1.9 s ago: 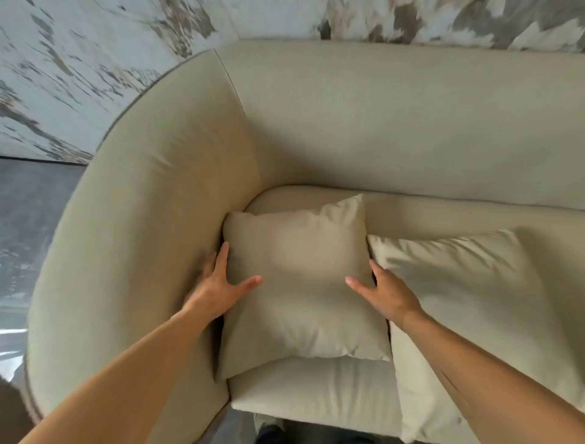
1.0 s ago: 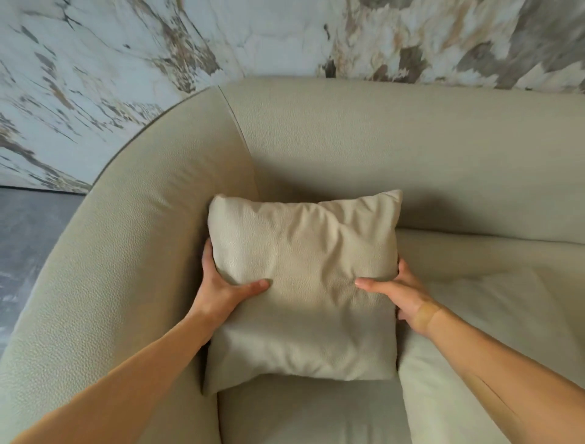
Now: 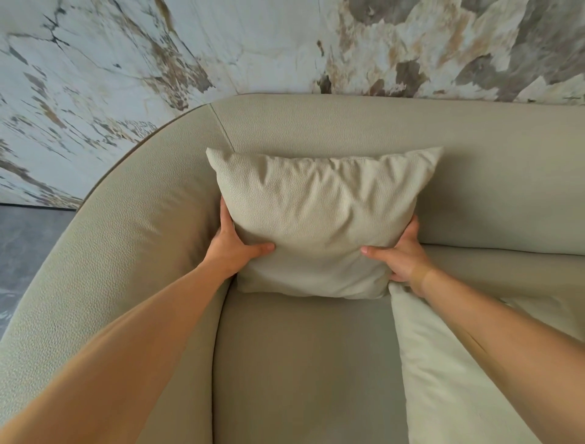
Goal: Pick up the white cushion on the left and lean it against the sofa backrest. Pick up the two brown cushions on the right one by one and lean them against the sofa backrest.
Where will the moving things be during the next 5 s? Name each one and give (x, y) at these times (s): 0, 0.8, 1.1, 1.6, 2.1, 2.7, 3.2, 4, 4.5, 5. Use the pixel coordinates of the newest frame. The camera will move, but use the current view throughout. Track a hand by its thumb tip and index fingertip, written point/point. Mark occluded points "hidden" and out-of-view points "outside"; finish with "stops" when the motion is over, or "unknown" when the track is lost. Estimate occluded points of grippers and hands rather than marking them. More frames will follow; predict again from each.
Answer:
white leather cushion: (489, 389) (489, 389) (489, 389) (506, 412) (526, 409) outside (570, 250) (564, 248) stops
left hand: (275, 245)/(226, 193) (400, 322)/(337, 252) (496, 384)/(415, 318) (515, 402)/(421, 348) (545, 421)/(428, 341) outside/(513, 226) (570, 285)/(501, 221) outside/(575, 210) unknown
right hand: (359, 248)/(403, 209) (546, 328)/(584, 282) outside outside outside outside outside outside unknown

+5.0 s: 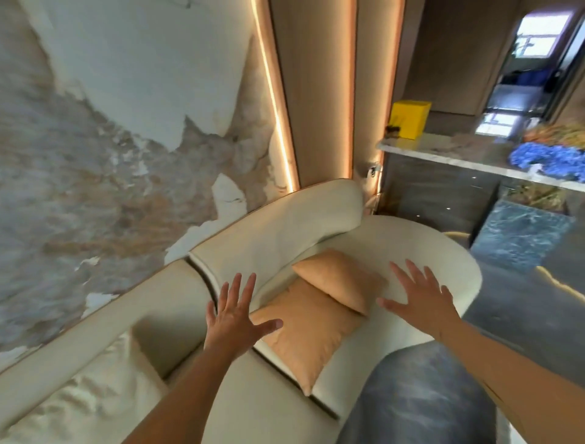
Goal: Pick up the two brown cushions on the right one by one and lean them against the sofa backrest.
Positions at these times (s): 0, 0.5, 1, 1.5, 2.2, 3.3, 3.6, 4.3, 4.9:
brown leather cushion: (340, 278) (340, 278) (340, 278) (340, 278) (340, 278) (342, 270) (327, 244) (327, 231) (326, 235)
left hand: (288, 318)/(257, 269) (366, 267)/(336, 234) (363, 232)/(334, 215) (343, 222)/(312, 213) (361, 236)/(328, 242) (336, 252)/(308, 258) (326, 237)/(301, 231) (332, 224)/(310, 217) (323, 237)/(301, 235)
right hand: (385, 296)/(398, 258) (463, 267)/(474, 239) (431, 218)/(437, 201) (385, 200)/(383, 189) (376, 219)/(368, 213) (352, 233)/(346, 236) (348, 218)/(346, 215) (351, 215)/(353, 206) (346, 227)/(349, 216)

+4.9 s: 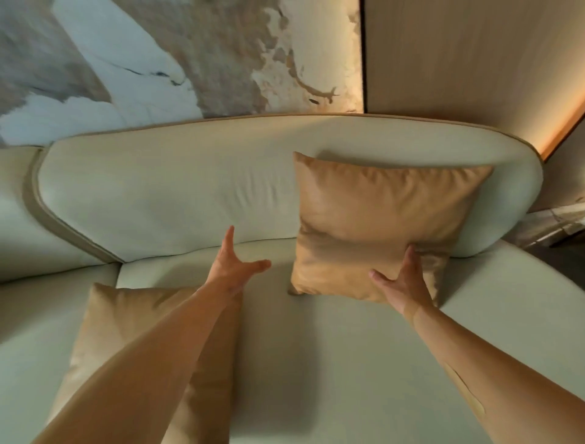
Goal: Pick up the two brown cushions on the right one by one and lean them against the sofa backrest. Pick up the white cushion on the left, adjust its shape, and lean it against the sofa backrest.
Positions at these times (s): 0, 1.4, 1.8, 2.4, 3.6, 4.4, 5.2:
brown leather cushion: (146, 366) (166, 380) (150, 324) (138, 250) (147, 254) stops
left hand: (270, 260)/(231, 224) (84, 365)/(80, 340) (56, 338)/(37, 310) (44, 280)/(12, 268) outside unknown
right hand: (370, 269)/(413, 245) (166, 340)/(214, 297) (137, 309)/(194, 248) (112, 258)/(154, 195) outside unknown

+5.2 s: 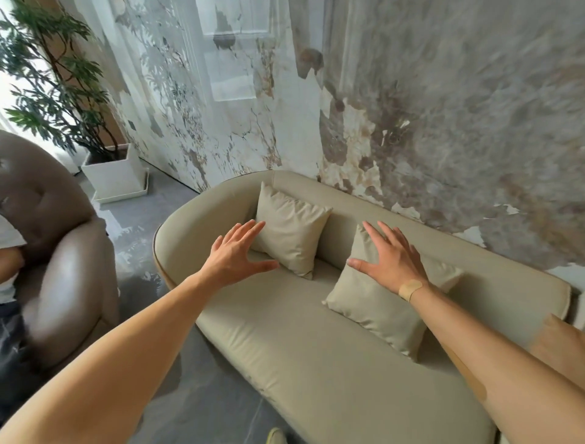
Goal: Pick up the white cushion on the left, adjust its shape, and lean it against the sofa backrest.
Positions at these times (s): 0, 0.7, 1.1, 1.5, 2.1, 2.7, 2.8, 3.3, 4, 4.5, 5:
left hand: (278, 264)/(263, 220) (250, 192)/(248, 168) (241, 181)/(244, 160) (260, 185)/(262, 170) (266, 188)/(270, 186) (260, 190)/(261, 187) (255, 202)/(257, 202) (260, 243)/(260, 242) (255, 238)/(257, 238) (267, 191)/(269, 189) (271, 187)/(269, 179)
right hand: (349, 257)/(367, 219) (307, 207)/(330, 190) (286, 194)/(310, 184) (299, 195)/(317, 187) (322, 207)/(325, 208) (322, 212)/(337, 214) (313, 220)/(331, 227) (305, 273)/(313, 276) (303, 274)/(310, 268) (320, 210)/(324, 212) (321, 208)/(333, 202)

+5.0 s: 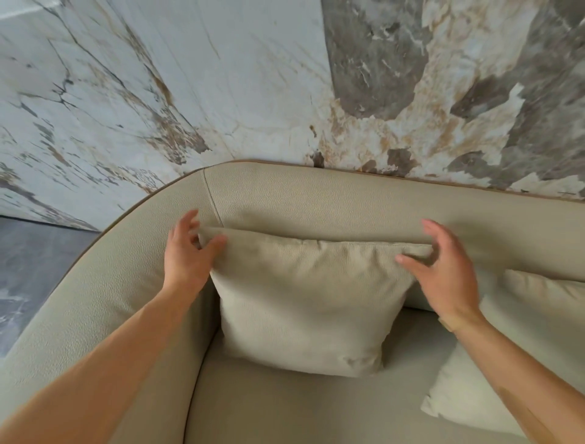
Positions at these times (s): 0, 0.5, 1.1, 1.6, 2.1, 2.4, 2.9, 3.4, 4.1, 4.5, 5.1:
white leather cushion: (306, 302) (305, 304) (301, 315) (301, 315) (299, 293) (298, 291) (299, 292) (297, 294) (296, 300) (295, 300) (287, 300)
left hand: (223, 235)/(203, 212) (247, 238)/(248, 237) (238, 287)/(242, 246) (231, 300)/(230, 256) (228, 284)/(226, 246) (232, 284)/(232, 243) (222, 269)/(225, 242) (222, 269)/(225, 244) (222, 273)/(226, 251) (225, 267)/(230, 239) (217, 272)/(196, 225)
right hand: (391, 257)/(412, 228) (364, 253)/(374, 254) (376, 295)/(371, 267) (362, 315)/(388, 273) (364, 292)/(386, 259) (366, 281)/(390, 243) (374, 277)/(392, 247) (376, 282)/(393, 252) (376, 284)/(386, 252) (369, 275)/(381, 245) (377, 273)/(420, 235)

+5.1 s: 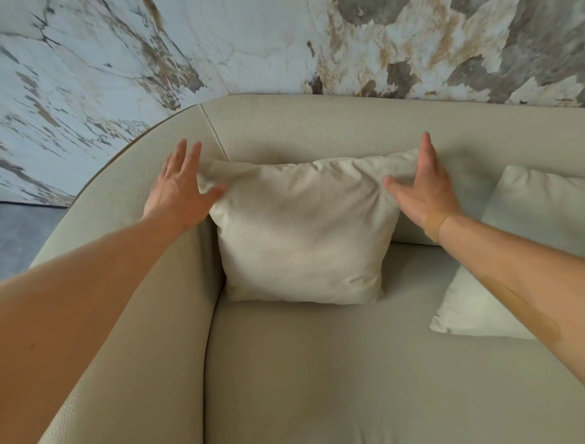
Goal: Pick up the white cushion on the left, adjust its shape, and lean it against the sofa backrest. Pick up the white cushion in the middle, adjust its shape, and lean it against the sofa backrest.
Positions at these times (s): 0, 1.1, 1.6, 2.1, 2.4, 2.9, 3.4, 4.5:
white leather cushion: (530, 255) (530, 255) (530, 255) (530, 255) (530, 255) (530, 255) (548, 239) outside

